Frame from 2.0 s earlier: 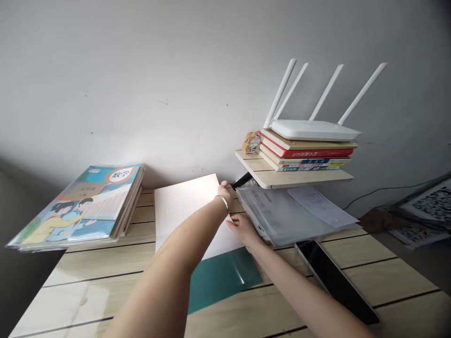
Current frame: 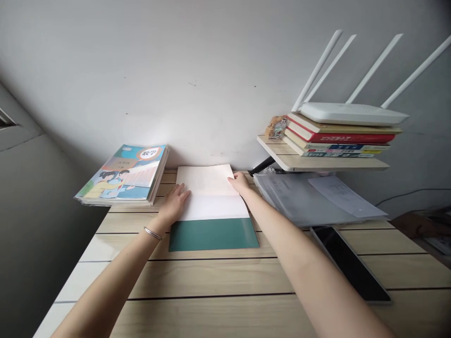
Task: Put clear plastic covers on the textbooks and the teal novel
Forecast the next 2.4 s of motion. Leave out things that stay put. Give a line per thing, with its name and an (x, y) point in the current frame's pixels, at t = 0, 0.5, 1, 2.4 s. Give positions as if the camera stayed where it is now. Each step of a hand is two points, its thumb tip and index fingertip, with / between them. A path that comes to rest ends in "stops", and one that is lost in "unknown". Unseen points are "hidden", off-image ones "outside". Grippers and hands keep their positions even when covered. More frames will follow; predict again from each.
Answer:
left hand: (184, 197)/(190, 193) (172, 251)/(183, 252) (166, 259)/(179, 239) (167, 258)/(182, 253)
right hand: (228, 178)/(230, 177) (233, 238)/(227, 241) (175, 272)/(171, 266) (236, 277)/(237, 285)

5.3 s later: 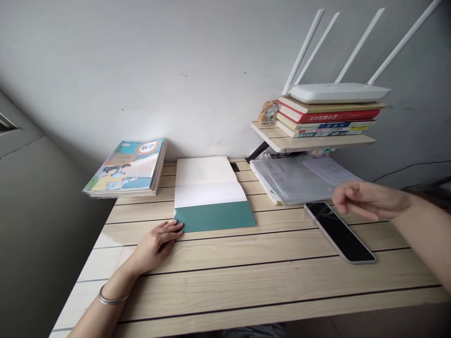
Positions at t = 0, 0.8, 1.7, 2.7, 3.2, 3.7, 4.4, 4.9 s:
left hand: (173, 240)/(185, 235) (173, 240)/(186, 235) (173, 240)/(185, 235) (177, 235)/(175, 240) (178, 232)/(174, 239) stops

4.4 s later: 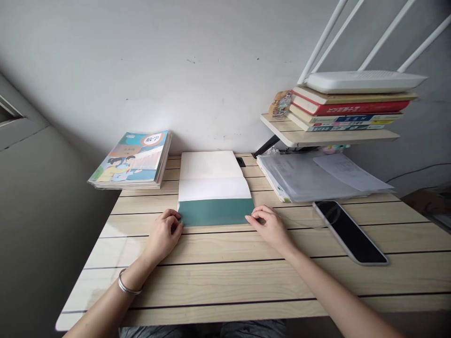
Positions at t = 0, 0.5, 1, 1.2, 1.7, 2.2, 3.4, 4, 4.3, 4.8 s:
left hand: (181, 223)/(177, 231) (180, 224)/(176, 232) (182, 220)/(178, 231) (182, 220)/(178, 231) (179, 223)/(186, 223) (189, 227)/(194, 229) (211, 246)/(212, 221) (220, 246)/(211, 220) (212, 249)/(200, 221) (200, 253)/(192, 225)
right hand: (248, 215)/(254, 224) (247, 215)/(255, 224) (247, 215)/(255, 224) (247, 216)/(255, 224) (248, 215)/(255, 223) (251, 215)/(256, 223) (208, 243)/(204, 223) (225, 243)/(236, 219) (238, 242)/(247, 218) (218, 245)/(229, 221)

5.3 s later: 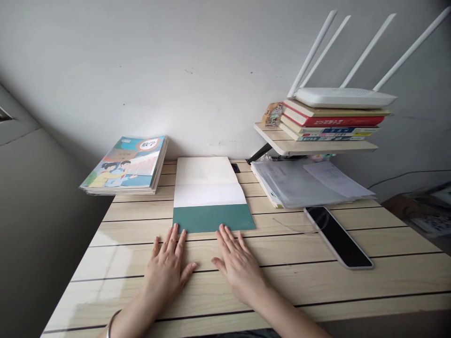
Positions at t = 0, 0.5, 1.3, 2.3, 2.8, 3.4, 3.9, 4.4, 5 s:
teal novel with clear plastic cover: (209, 193) (209, 194) (209, 194) (208, 190) (210, 189) (218, 192) (217, 198) stops
left hand: (194, 262)/(186, 231) (192, 261)/(185, 231) (189, 239)/(196, 229) (190, 229)/(201, 220) (170, 224)/(178, 215) (176, 179)/(179, 168) (216, 212)/(213, 195) (207, 187)/(198, 176) (214, 219)/(220, 209)
right hand: (212, 258)/(215, 232) (245, 248)/(246, 228) (255, 228)/(252, 234) (237, 223)/(230, 218) (264, 211)/(255, 208) (259, 166)/(259, 171) (235, 176)/(233, 169) (224, 182)/(225, 173) (228, 180)/(228, 176)

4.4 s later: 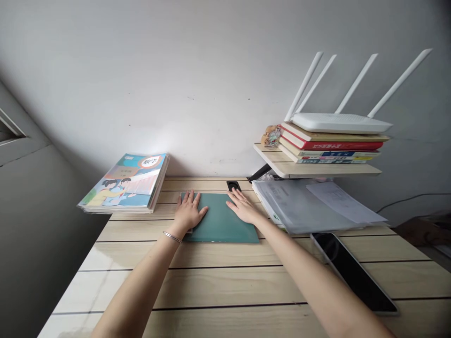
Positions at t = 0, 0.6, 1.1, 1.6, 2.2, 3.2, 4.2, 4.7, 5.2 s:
teal novel with clear plastic cover: (218, 217) (216, 217) (211, 214) (226, 206) (210, 216) (209, 216) (206, 213) stops
left hand: (207, 207)/(199, 194) (214, 244)/(221, 232) (213, 229)/(221, 222) (207, 185)/(206, 184) (192, 211)/(191, 201) (187, 249)/(188, 233) (181, 249)/(187, 237) (184, 244)/(187, 247) (177, 245)/(177, 248)
right hand: (225, 202)/(226, 192) (229, 199)/(230, 194) (231, 198)/(228, 197) (269, 189)/(236, 190) (225, 208)/(226, 214) (228, 249)/(226, 228) (226, 250)/(223, 236) (199, 245)/(199, 246) (236, 244)/(233, 242)

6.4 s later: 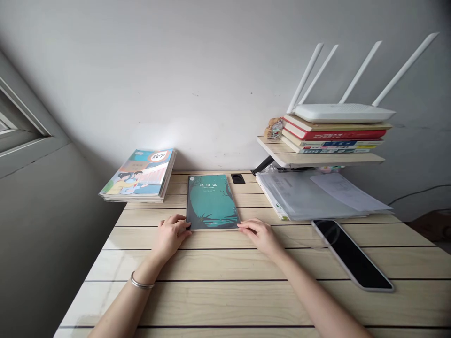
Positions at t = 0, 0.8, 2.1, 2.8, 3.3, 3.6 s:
left hand: (188, 230)/(189, 226) (181, 218)/(183, 206) (185, 214)/(187, 213) (183, 213)/(187, 216) (182, 213)/(185, 218) (180, 213)/(184, 218)
right hand: (241, 227)/(238, 228) (237, 208)/(230, 203) (223, 212)/(220, 209) (199, 215)/(199, 217) (249, 214)/(247, 214) (252, 215)/(247, 214)

